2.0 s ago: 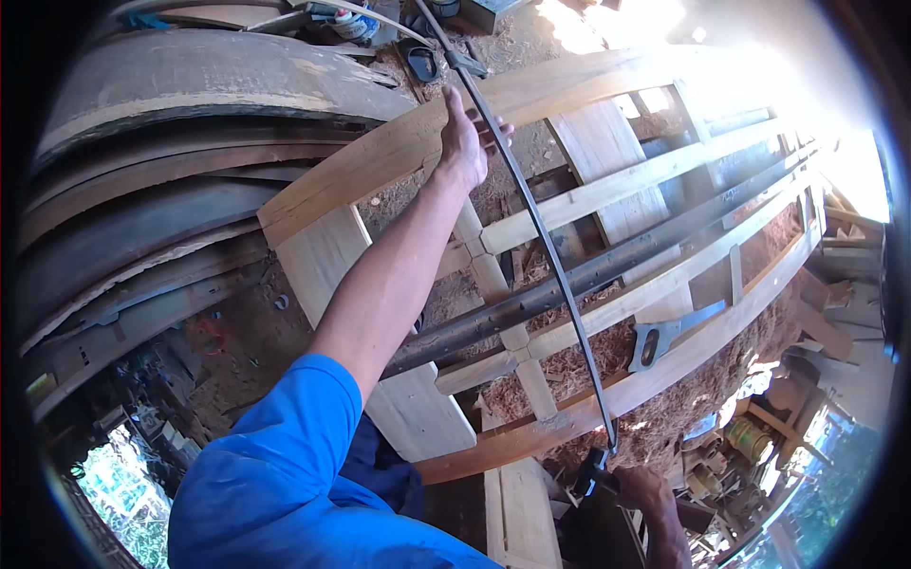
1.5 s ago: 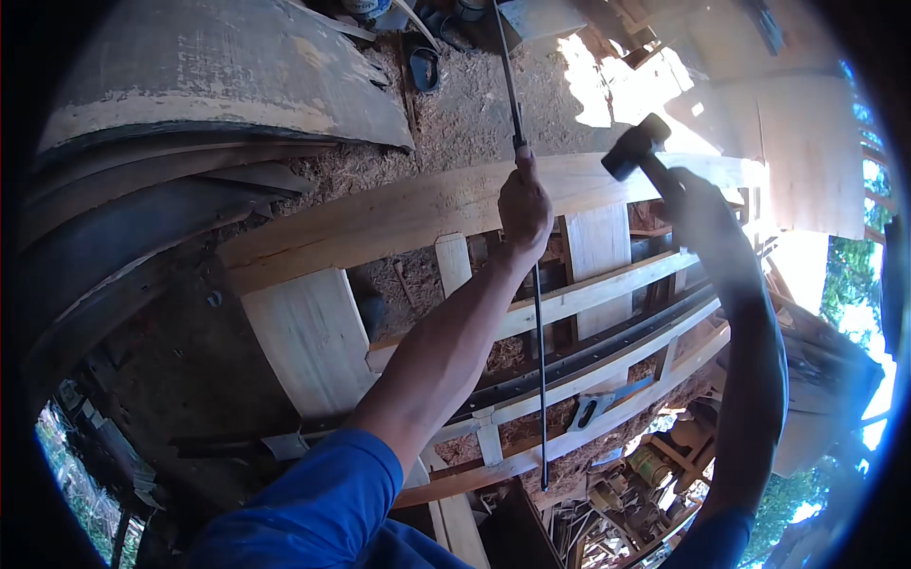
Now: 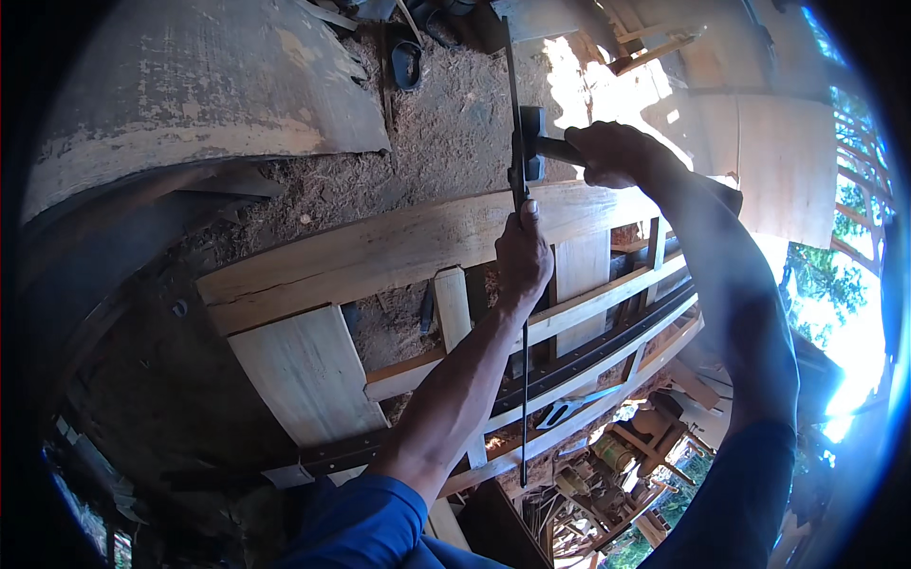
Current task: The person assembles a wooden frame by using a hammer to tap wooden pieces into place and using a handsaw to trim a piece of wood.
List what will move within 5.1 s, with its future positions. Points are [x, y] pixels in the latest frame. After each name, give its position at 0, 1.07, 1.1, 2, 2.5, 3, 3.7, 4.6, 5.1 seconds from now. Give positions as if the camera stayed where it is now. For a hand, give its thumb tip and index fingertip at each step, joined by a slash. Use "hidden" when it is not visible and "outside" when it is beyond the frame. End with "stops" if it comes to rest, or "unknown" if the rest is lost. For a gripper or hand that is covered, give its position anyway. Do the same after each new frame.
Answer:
thin metal bar clamp: [524, 256] [493, 313] [488, 308] [489, 292] [486, 225] [474, 288] [612, 452] [670, 534] [490, 431]
wooden-handled hammer: [584, 154] [451, 543] [442, 540] [512, 477] [530, 266] [529, 465] [499, 544] [479, 542] [434, 560]
left hand: [532, 206]/[534, 228] [499, 247]/[497, 252] [498, 247]/[496, 249] [509, 312]/[506, 319] [516, 346]/[508, 335] [503, 322]/[493, 348] [640, 404]/[627, 430] [653, 555]/[650, 520] [489, 473]/[487, 464]
right hand: [592, 172]/[585, 150] [444, 533]/[445, 533] [432, 536]/[434, 535] [527, 462]/[514, 464] [540, 229]/[529, 233] [520, 464]/[524, 451] [482, 546]/[497, 539] [491, 540]/[490, 536] [443, 553]/[445, 553]

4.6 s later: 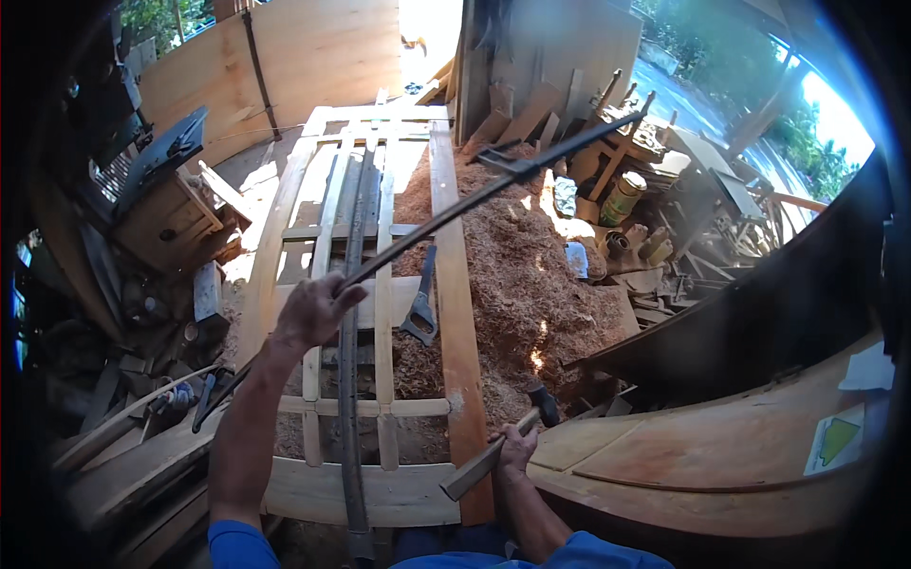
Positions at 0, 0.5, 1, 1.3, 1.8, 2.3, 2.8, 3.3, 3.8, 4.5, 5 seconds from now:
thin metal bar clamp: [413, 238] [358, 401] [373, 402] [375, 388] [384, 387] [403, 376] [410, 371] [410, 377] [416, 385] stops
wooden-handled hammer: [512, 437] [528, 488] [525, 492] [522, 492] [523, 480] [526, 450] [522, 401] [527, 414] [517, 421] [530, 407] [494, 435]
left hand: [366, 292]/[341, 299] [407, 409]/[405, 408] [417, 411]/[416, 409] [418, 399]/[412, 397] [406, 396]/[408, 394] [409, 382]/[399, 380] [405, 379]/[397, 379] [402, 383]/[397, 382] [397, 387]/[388, 386] [389, 387]/[381, 383] [386, 386]/[378, 383]
right hand: [507, 425]/[519, 421] [523, 475]/[531, 473] [517, 483]/[526, 480] [514, 484]/[524, 478] [517, 470]/[524, 465] [522, 439]/[527, 439] [515, 391]/[517, 393] [523, 399]/[525, 403] [516, 408]/[515, 412] [533, 395]/[530, 399] [489, 424]/[489, 426]

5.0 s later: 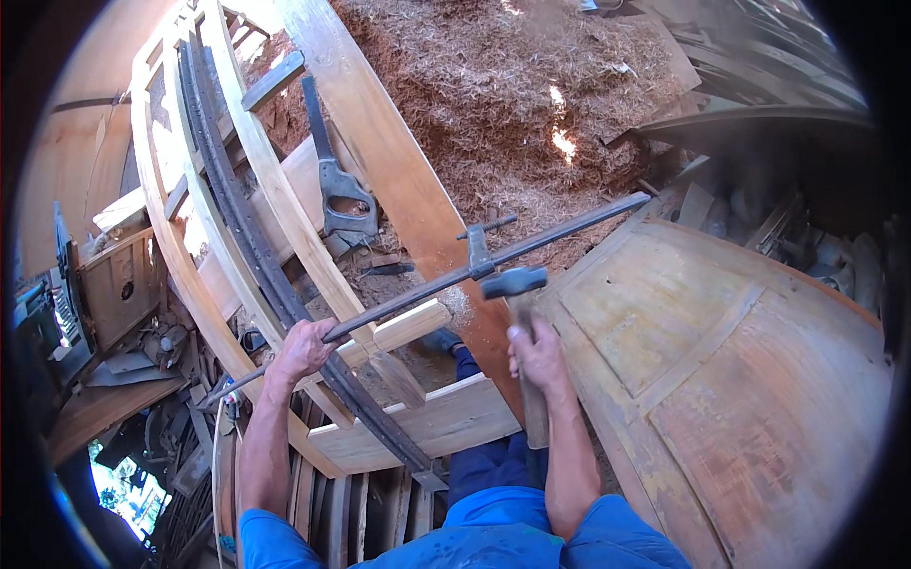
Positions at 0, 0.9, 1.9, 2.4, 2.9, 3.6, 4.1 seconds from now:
wooden-handled hammer: [525, 339] [535, 357] [580, 294] [580, 280] [602, 280] [551, 315] [582, 280]
left hand: [345, 339]/[334, 338] [357, 335]/[345, 334] [358, 332]/[346, 331] [360, 331]/[351, 331] [360, 331]/[349, 331] [366, 330]/[361, 328] [500, 255]/[456, 261]
right hand: [512, 327]/[516, 318] [525, 347]/[528, 339] [582, 275]/[577, 272] [570, 265]/[579, 249] [576, 267]/[591, 257] [527, 308]/[540, 293] [561, 271]/[573, 260]

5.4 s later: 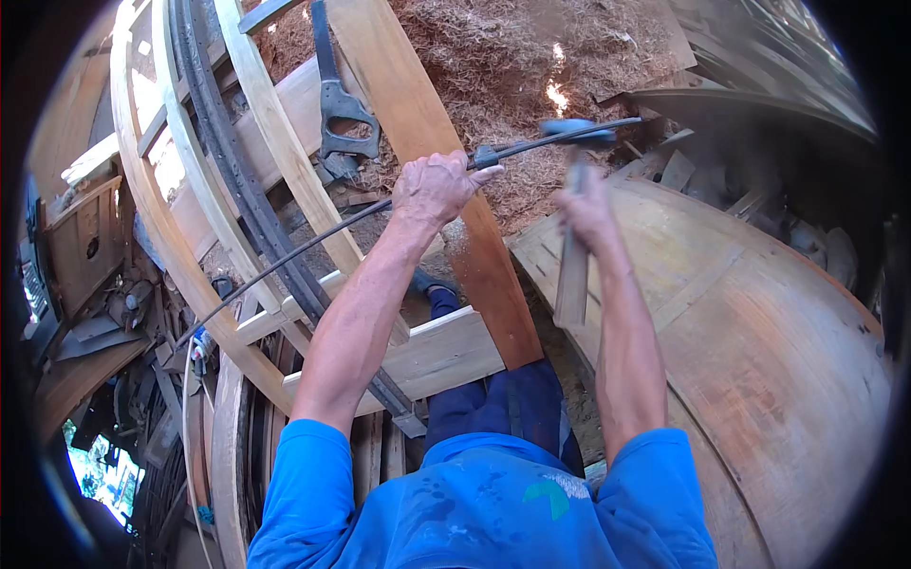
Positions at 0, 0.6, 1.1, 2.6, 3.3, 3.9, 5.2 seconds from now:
thin metal bar clamp: [384, 205] [385, 193] [388, 205] [386, 206] [390, 206] [376, 209] [330, 221]
wooden-handled hammer: [578, 202] [536, 199] [544, 206] [530, 238] [560, 198] [572, 218] [534, 340]
left hand: [500, 172]/[453, 177] [493, 162]/[446, 168] [495, 171]/[449, 174] [488, 173]/[448, 174] [486, 175]/[446, 175] [487, 174]/[450, 169] [447, 229]/[433, 226]
right hand: [540, 202]/[552, 188] [519, 210]/[532, 193] [526, 204]/[537, 182] [518, 244]/[521, 223] [543, 202]/[551, 183] [549, 217]/[558, 200] [515, 345]/[526, 335]

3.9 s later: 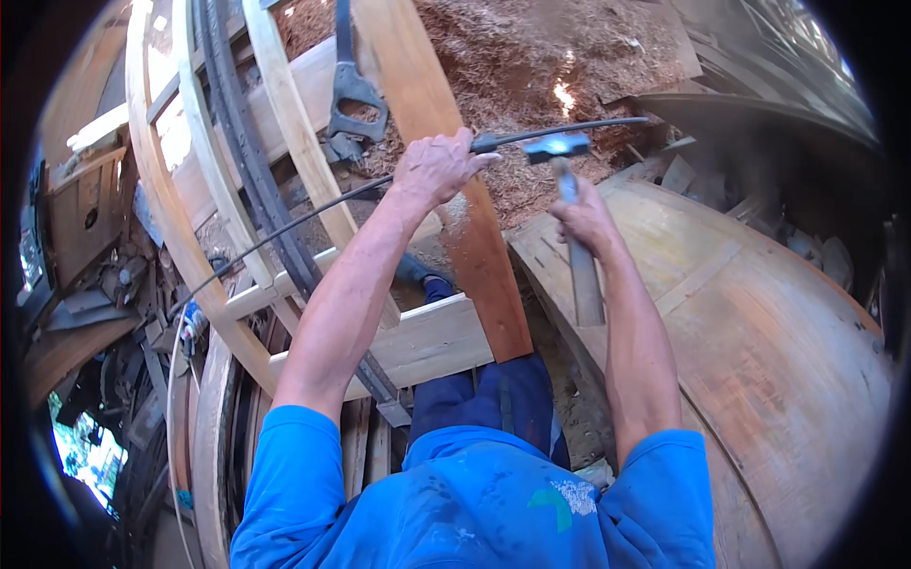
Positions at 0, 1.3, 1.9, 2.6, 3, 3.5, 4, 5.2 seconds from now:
thin metal bar clamp: [384, 179] [335, 191] stops
wooden-handled hammer: [574, 211] [520, 334] [516, 323] [490, 278] [474, 261] [508, 304] [505, 313] [504, 315]
left hand: [496, 156]/[459, 151] [449, 213]/[434, 210] [444, 210]/[431, 189] [411, 238]/[393, 217] [412, 239]/[394, 220] [410, 239]/[394, 219] [420, 239]/[400, 216] [394, 353]/[377, 351]
right hand: [552, 206]/[562, 191] [509, 335]/[520, 326] [504, 328]/[516, 318] [482, 280]/[492, 254] [467, 261]/[471, 233] [495, 303]/[505, 289] [503, 316]/[519, 313] [543, 295]/[541, 300]

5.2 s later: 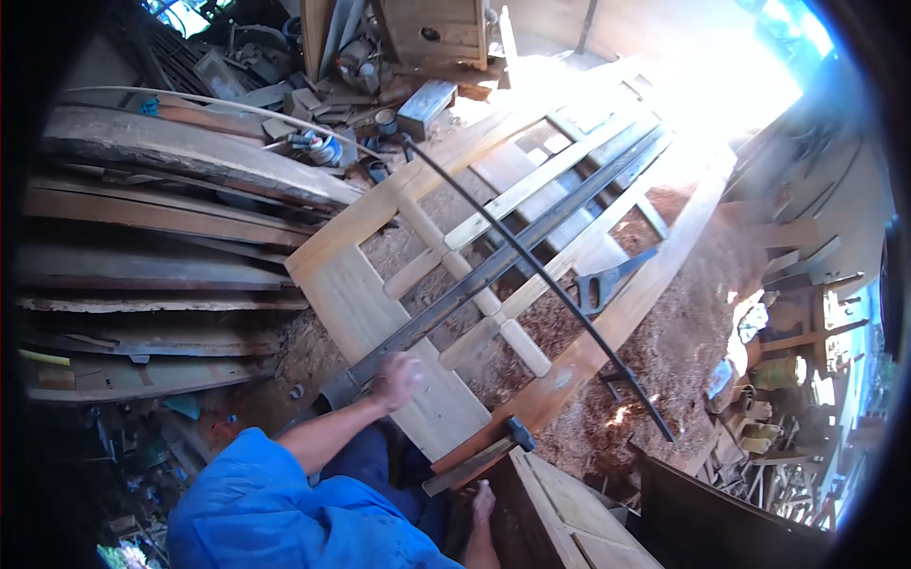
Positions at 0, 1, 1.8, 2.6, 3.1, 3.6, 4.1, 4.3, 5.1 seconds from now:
wooden-handled hammer: [487, 455] [487, 455] [487, 455] [487, 455] [485, 457] [352, 396] [315, 370] [303, 362] [425, 454]
left hand: [419, 378]/[417, 362] [299, 433]/[293, 420] [286, 425]/[285, 422] [299, 414]/[299, 406] [348, 387]/[347, 373] [306, 449]/[291, 421] [317, 456]/[306, 433] [317, 454]/[305, 432] [343, 327]/[343, 320]
right hand: [484, 480]/[474, 482] [421, 487]/[430, 478] [403, 494]/[414, 487] [437, 490]/[451, 486] [482, 450]/[500, 457] [351, 410]/[367, 400] [310, 368]/[323, 368] [295, 365]/[309, 365] [415, 461]/[424, 465]

